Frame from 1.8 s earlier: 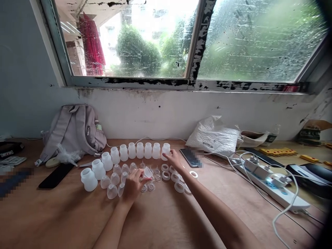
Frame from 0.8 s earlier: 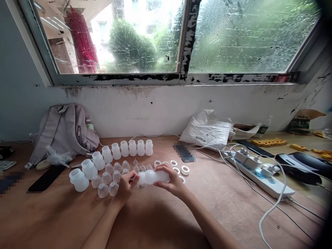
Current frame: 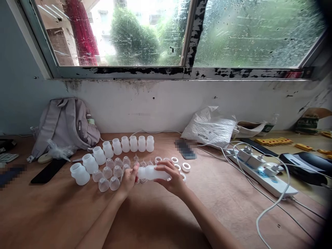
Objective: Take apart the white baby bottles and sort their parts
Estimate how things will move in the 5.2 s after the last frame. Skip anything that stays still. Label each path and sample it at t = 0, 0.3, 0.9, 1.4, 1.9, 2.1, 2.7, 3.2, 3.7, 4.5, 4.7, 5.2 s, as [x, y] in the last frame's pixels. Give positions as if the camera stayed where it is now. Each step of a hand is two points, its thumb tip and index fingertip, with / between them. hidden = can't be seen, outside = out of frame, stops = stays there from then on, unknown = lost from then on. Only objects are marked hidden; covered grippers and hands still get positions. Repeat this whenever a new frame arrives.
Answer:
white baby bottle body: [158, 173] [159, 174] [159, 172] [161, 175] [158, 168] [159, 172] [159, 174] [162, 168] [161, 168] [160, 170] [161, 174] [162, 179]
white collar with fitted nipple: [142, 173] [143, 173] [146, 169] [147, 172] [144, 169] [145, 172] [146, 173] [150, 164] [149, 163] [145, 166] [145, 169] [146, 172]
clear dome cap: hidden hidden hidden hidden hidden hidden hidden [124, 180] [130, 157] [140, 165] [139, 168] [140, 170]
left hand: [138, 165]/[135, 180] [140, 167]/[136, 178] [141, 168]/[142, 161] [148, 176]/[148, 163] [147, 173]/[146, 163] [149, 175]/[148, 167] [150, 177]/[149, 168] [131, 175]/[125, 172] [128, 162]/[127, 153] [139, 168]/[140, 161] [140, 169]/[140, 163] [143, 171]/[143, 167]
right hand: [155, 180]/[154, 170] [156, 178]/[155, 170] [158, 167]/[158, 169] [160, 165]/[158, 172] [160, 166]/[158, 162] [160, 166]/[161, 169] [161, 164]/[161, 170] [167, 159]/[163, 167] [166, 160]/[162, 167] [162, 167]/[162, 167] [162, 174]/[163, 168] [164, 181]/[164, 172]

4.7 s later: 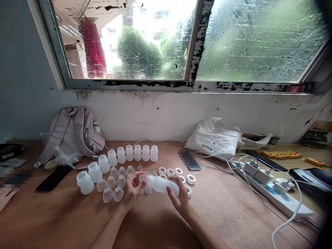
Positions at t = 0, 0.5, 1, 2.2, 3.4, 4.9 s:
white baby bottle body: [167, 186] [169, 192] [164, 190] [163, 155] stops
white collar with fitted nipple: [151, 181] [153, 184] [150, 180] [164, 146] stops
clear dome cap: [145, 180] [147, 182] [145, 178] [164, 145] stops
white collar ring: [191, 179] [191, 179] [191, 179] [191, 179] [193, 180] [159, 197]
left hand: [146, 180]/[146, 174] [149, 182]/[148, 178] [144, 178]/[145, 172] [144, 186]/[146, 182] [149, 189]/[148, 191] [148, 188]/[150, 189]
right hand: [168, 186]/[168, 180] [169, 194]/[170, 184] [162, 194]/[165, 185] [163, 156]/[163, 150] [184, 177]/[187, 173] [155, 198]/[152, 190]

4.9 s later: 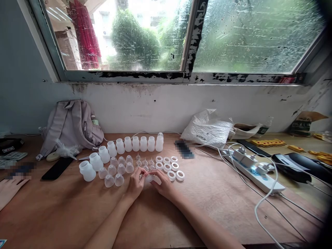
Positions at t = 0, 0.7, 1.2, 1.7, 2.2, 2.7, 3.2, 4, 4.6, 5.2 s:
white collar ring: [155, 179] [151, 179] [151, 175] [150, 176] [150, 174] [152, 175] [154, 175] [151, 172] [152, 176] [150, 176]
left hand: [145, 173]/[147, 174] [149, 177]/[151, 177] [151, 177]/[153, 173] [150, 178]/[152, 174] [150, 178]/[152, 171] [151, 180]/[154, 172] [152, 181]/[155, 172] [149, 173]/[151, 170] [151, 173]/[151, 173] [149, 172]/[149, 174]
right hand: [152, 181]/[149, 175] [151, 175]/[152, 177] [153, 175]/[152, 174] [152, 176]/[151, 175] [152, 175]/[150, 172] [154, 176]/[153, 173] [156, 176]/[154, 174] [154, 175]/[154, 174] [157, 178]/[152, 173] [160, 162]/[156, 153]

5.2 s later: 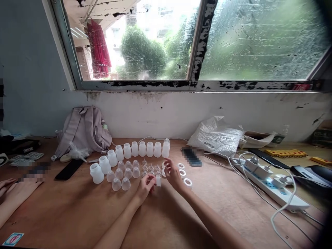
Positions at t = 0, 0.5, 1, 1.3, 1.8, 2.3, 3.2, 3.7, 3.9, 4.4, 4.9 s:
white baby bottle body: [158, 149] [157, 149] [166, 165] [163, 182] [164, 181] [166, 182] [164, 184] [165, 183] [165, 187] [167, 192] [164, 189]
white collar ring: [158, 181] [159, 182] [155, 177] [153, 173] [155, 177] [157, 177] [156, 179] [155, 176] [156, 177] [156, 182] [155, 178]
clear silicone nipple: [155, 181] [155, 182] [152, 177] [150, 173] [152, 175] [153, 174] [153, 176] [152, 174] [152, 173] [152, 178] [152, 174]
left hand: [156, 178]/[155, 180] [157, 179]/[156, 182] [152, 174]/[153, 179] [151, 174]/[151, 172] [153, 176]/[153, 173] [153, 178]/[154, 172] [152, 177]/[151, 169] [155, 178]/[153, 170] [154, 178]/[152, 169] [154, 181]/[154, 173] [155, 178]/[156, 175]
right hand: [167, 168]/[163, 159] [159, 153]/[158, 146] [173, 158]/[173, 156] [163, 181]/[165, 170] [161, 187]/[160, 174] [162, 187]/[161, 174] [161, 189]/[160, 175] [160, 187]/[160, 175] [160, 186]/[161, 180] [162, 183]/[161, 185] [162, 180]/[161, 181]

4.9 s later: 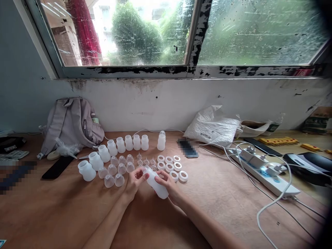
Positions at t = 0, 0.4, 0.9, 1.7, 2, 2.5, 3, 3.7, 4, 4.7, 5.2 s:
white baby bottle body: [158, 186] [159, 183] [162, 177] [169, 171] [168, 173] [168, 174] [169, 176] [154, 187] [155, 181] [152, 171] [151, 143]
white collar ring: [149, 174] [151, 171] [153, 166] [157, 166] [156, 170] [156, 172] [157, 174] [152, 171] [158, 170] [158, 161] [152, 136]
clear silicone nipple: [146, 170] [148, 166] [149, 161] [152, 164] [152, 170] [151, 171] [152, 174] [151, 165] [160, 165] [160, 158] [158, 147]
clear dome cap: [119, 180] [119, 180] [119, 180] [148, 164] [149, 169] [149, 171] [150, 173] [151, 166] [160, 165] [160, 158] [152, 133]
left hand: [149, 174]/[150, 171] [145, 172]/[146, 166] [127, 176]/[124, 171] [146, 166]/[145, 159] [148, 172]/[147, 165] [151, 173]/[150, 167] [152, 178]/[150, 171] [147, 169]/[145, 166] [155, 178]/[153, 168] [147, 176]/[148, 168] [132, 164]/[135, 162]
right hand: [156, 177]/[156, 176] [158, 174]/[156, 175] [163, 172]/[159, 169] [169, 167]/[169, 167] [168, 167]/[169, 168] [171, 166]/[169, 170] [172, 167]/[169, 171] [153, 187]/[152, 169] [154, 186]/[154, 169] [158, 164]/[158, 156] [151, 138]/[151, 133]

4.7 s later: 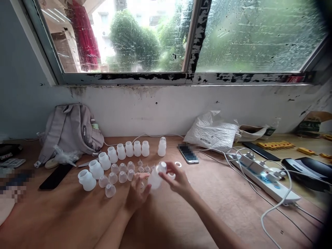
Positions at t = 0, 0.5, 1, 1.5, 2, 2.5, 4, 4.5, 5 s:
white baby bottle body: [155, 180] [152, 149] stops
white collar ring: [160, 170] [152, 142] stops
clear silicone nipple: [162, 167] [159, 154] [157, 145] [155, 139] stops
clear dome cap: [162, 167] [152, 140] stops
white collar ring: [175, 183] [175, 183] [175, 183] [175, 183] [176, 182] [155, 191] [157, 189] stops
clear silicone nipple: [140, 185] [140, 185] [140, 185] [141, 181] [152, 187] [143, 177] [154, 185] stops
left hand: [149, 185]/[150, 176] [134, 173]/[136, 170] [136, 174]/[138, 173] [144, 183]/[143, 183] [153, 190]/[156, 185] [144, 178]/[147, 177] [156, 185]/[157, 185] [153, 182]/[153, 180] [154, 182]/[155, 183]
right hand: [160, 173]/[160, 165] [152, 144]/[151, 139] [154, 141]/[155, 138] [163, 155]/[162, 155] [172, 184]/[176, 179] [157, 197]/[152, 184] [157, 184]/[158, 186] [157, 182]/[157, 182] [156, 182]/[154, 183]

